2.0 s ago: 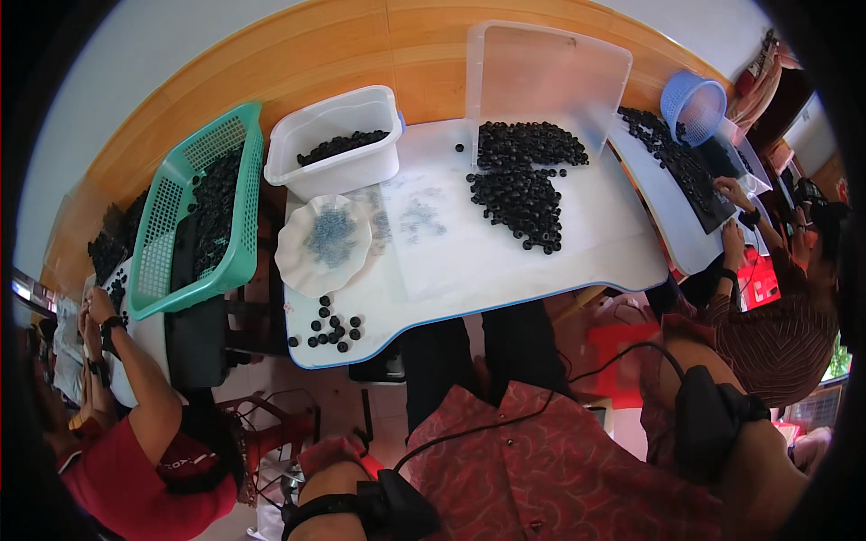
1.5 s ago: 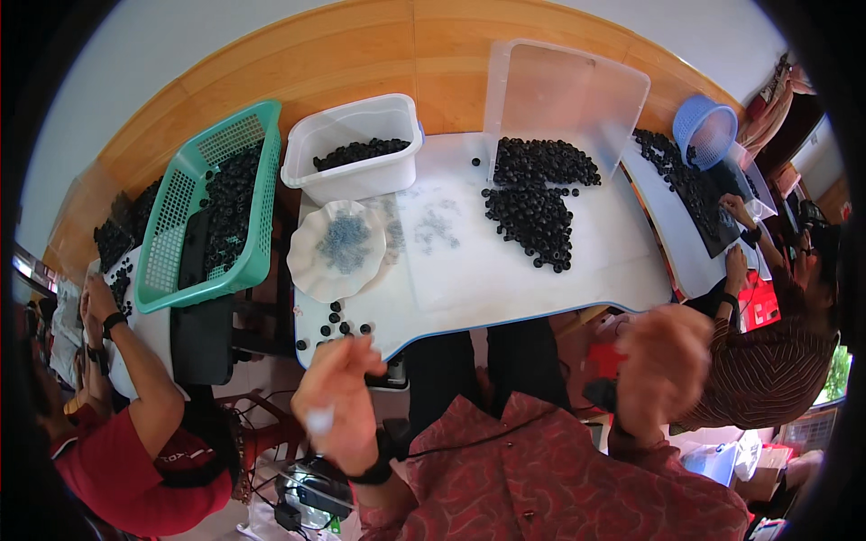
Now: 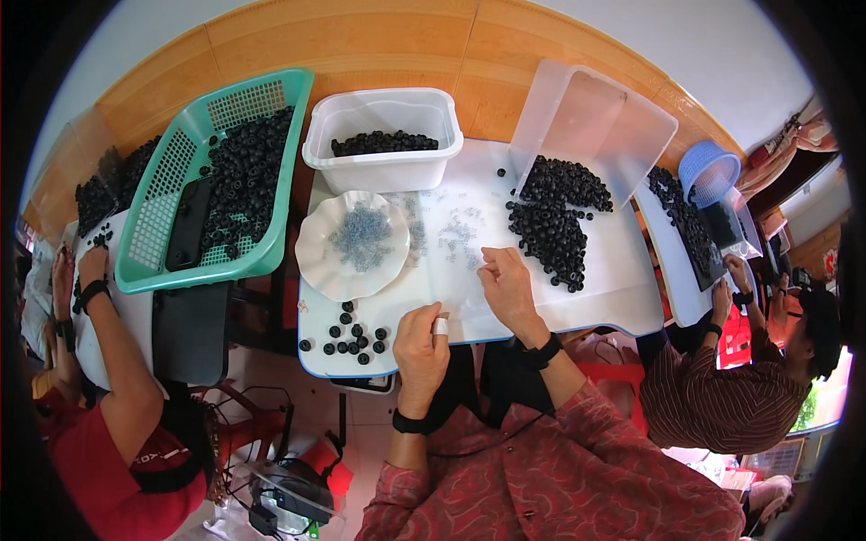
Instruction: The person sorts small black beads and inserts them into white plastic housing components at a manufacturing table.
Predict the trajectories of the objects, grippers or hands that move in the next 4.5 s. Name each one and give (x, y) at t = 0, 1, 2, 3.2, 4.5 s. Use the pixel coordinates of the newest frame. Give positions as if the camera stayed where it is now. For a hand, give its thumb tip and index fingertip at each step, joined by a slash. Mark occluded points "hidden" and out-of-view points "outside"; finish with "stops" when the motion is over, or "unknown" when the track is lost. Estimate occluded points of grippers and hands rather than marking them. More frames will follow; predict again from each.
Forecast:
left hand: (435, 320)/(437, 305) (435, 323)/(437, 306) (436, 324)/(437, 306) (432, 322)/(435, 305) (475, 330)/(479, 321)
right hand: (483, 270)/(484, 252) (482, 273)/(480, 269) (475, 275)/(477, 272) (473, 273)/(479, 272) (494, 322)/(485, 335)

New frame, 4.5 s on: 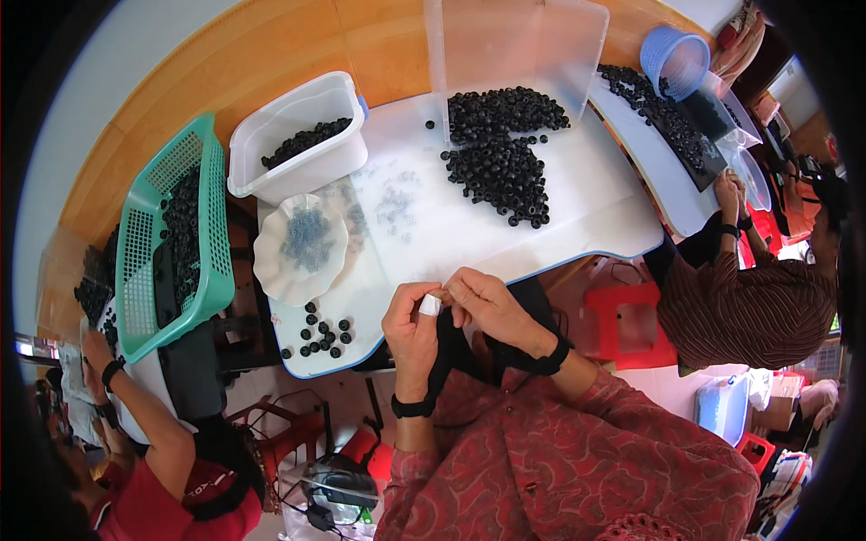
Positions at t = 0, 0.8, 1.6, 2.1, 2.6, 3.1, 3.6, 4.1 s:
small black bead: (513, 222) (513, 222) (498, 233) (482, 239) (423, 253) (423, 253) (424, 230) (423, 241)
thin metal pin: (444, 289) (452, 283) (508, 235) (493, 241) (453, 275) (443, 274) (467, 267) (465, 267)
left hand: (434, 297)/(435, 287) (444, 288)/(447, 281) (433, 286)/(436, 280) (432, 285)/(435, 279) (435, 282)/(438, 279) (434, 278)/(438, 276) (431, 241)/(422, 224) (431, 243)/(421, 232)
right hand: (450, 285)/(447, 300) (457, 286)/(457, 291) (509, 237)/(507, 227) (491, 246)/(491, 236) (462, 274)/(457, 262) (454, 281)/(449, 270) (476, 270)/(475, 263) (472, 271)/(472, 266)

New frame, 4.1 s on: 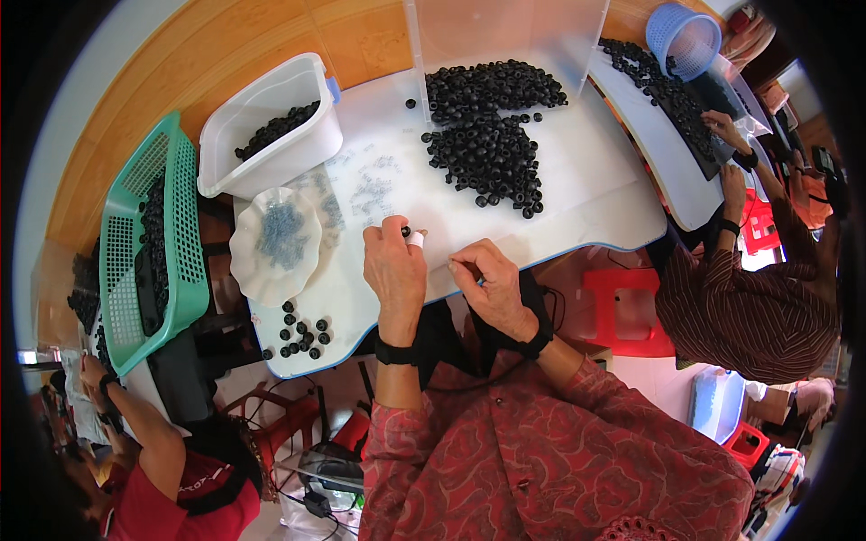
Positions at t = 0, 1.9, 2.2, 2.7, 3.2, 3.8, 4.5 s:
small black bead: (405, 231) (425, 301) (427, 302) (428, 303) (424, 303) (426, 303) (433, 309)
thin metal pin: (448, 261) (430, 307) (432, 308) (432, 312) hidden hidden hidden
left hand: (413, 234)/(401, 222) (419, 313)/(414, 290) (422, 314)/(418, 293) (417, 317)/(420, 292) (414, 319)/(414, 291) (419, 314)/(414, 292) (426, 318)/(424, 298)
right hand: (456, 265)/(455, 260) (439, 310)/(433, 301) (439, 311)/(436, 307) (440, 315)/(437, 309) (444, 311)/(431, 309) (441, 312)/(430, 307) (441, 314)/(437, 312)

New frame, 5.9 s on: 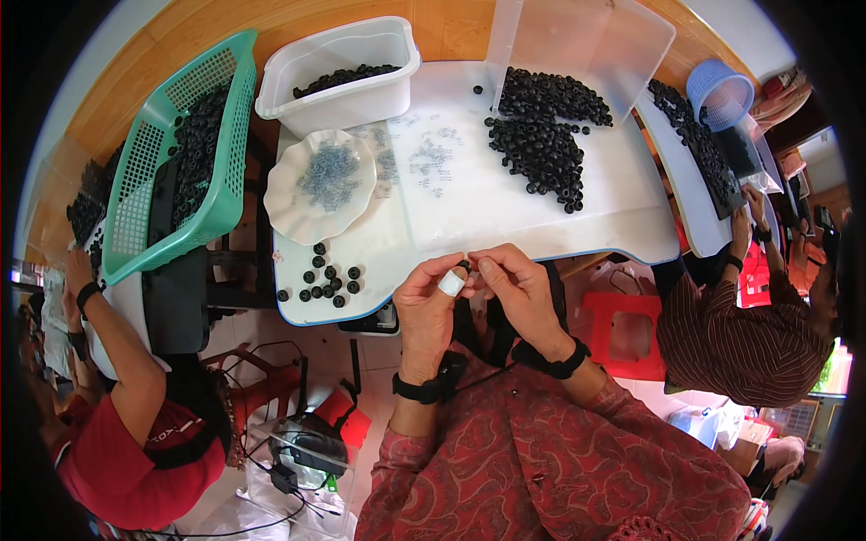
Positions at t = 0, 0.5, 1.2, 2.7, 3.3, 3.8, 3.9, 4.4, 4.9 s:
left hand: (459, 273)/(457, 254) (466, 274)/(466, 256) (463, 277)/(471, 254) (454, 270)/(455, 253) (451, 270)/(454, 254) (451, 277)/(458, 262) (448, 277)/(455, 262) (443, 270)/(451, 256) (444, 259)/(449, 244)
right hand: (483, 267)/(475, 256) (483, 267)/(471, 258) (479, 270)/(464, 261) (471, 272)/(466, 268) (474, 271)/(471, 269) (467, 274)/(468, 274) (464, 275)/(465, 275) (464, 268)/(462, 269) (459, 253)/(460, 253)

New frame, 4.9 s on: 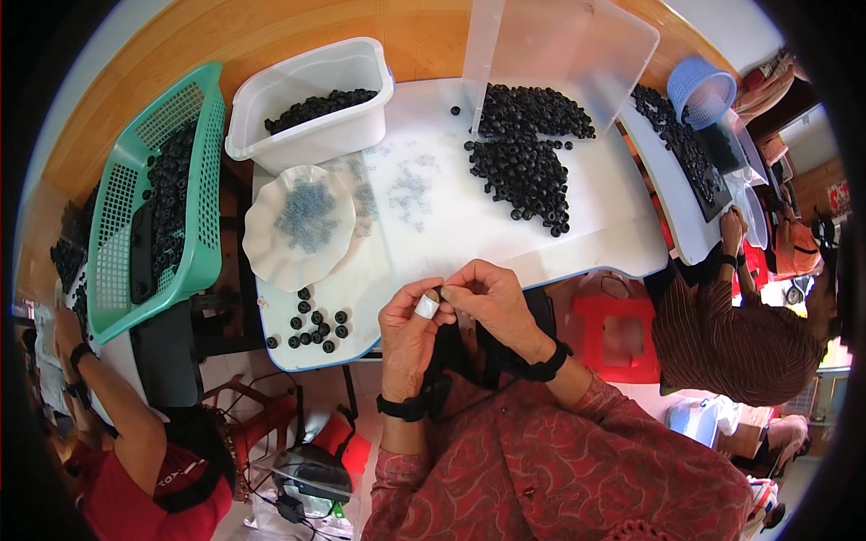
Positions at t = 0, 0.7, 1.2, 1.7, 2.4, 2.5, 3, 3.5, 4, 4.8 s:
small black bead: hidden hidden hidden hidden hidden hidden (505, 220) (497, 242) (491, 238) (480, 230)
right hand: (447, 289)/(448, 289) (454, 239)/(441, 223) (452, 235)/(439, 222) (447, 231)/(444, 223) (467, 244)/(465, 233) (491, 237)/(489, 225) (513, 218)/(506, 200) (517, 219)/(512, 212) (490, 267)/(499, 252) (479, 215)/(486, 215)

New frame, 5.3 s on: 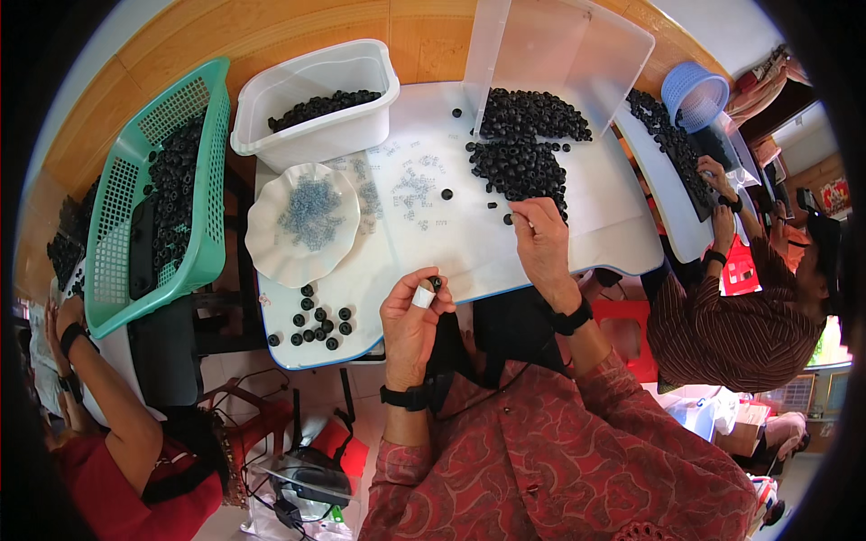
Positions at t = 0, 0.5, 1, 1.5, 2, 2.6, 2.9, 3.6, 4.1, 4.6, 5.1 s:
small black bead: (434, 283) (435, 282) (432, 280) (443, 284) (457, 288) (459, 290) (458, 291) (457, 291) (458, 290) (458, 291) (456, 299)
small black bead: (491, 204) (482, 222) (472, 241) (470, 272) (470, 284) (471, 287) (469, 289) (471, 288) (468, 289) (469, 291) (465, 299)
left hand: (429, 286)/(432, 269) (429, 286)/(433, 269) (427, 284)/(431, 266) (438, 288)/(439, 269) (449, 292)/(453, 274) (450, 294)/(454, 274) (449, 295)/(453, 276) (446, 295)/(453, 276) (445, 294)/(452, 276) (447, 296)/(451, 277) (449, 302)/(450, 283)
right hand: (518, 216)/(513, 207) (494, 218)/(493, 211) (478, 242)/(471, 230) (477, 274)/(467, 266) (477, 285)/(471, 280) (477, 289)/(472, 282) (475, 292)/(471, 281) (477, 292)/(472, 283) (475, 292)/(471, 284) (475, 295)/(475, 284) (472, 301)/(471, 291)

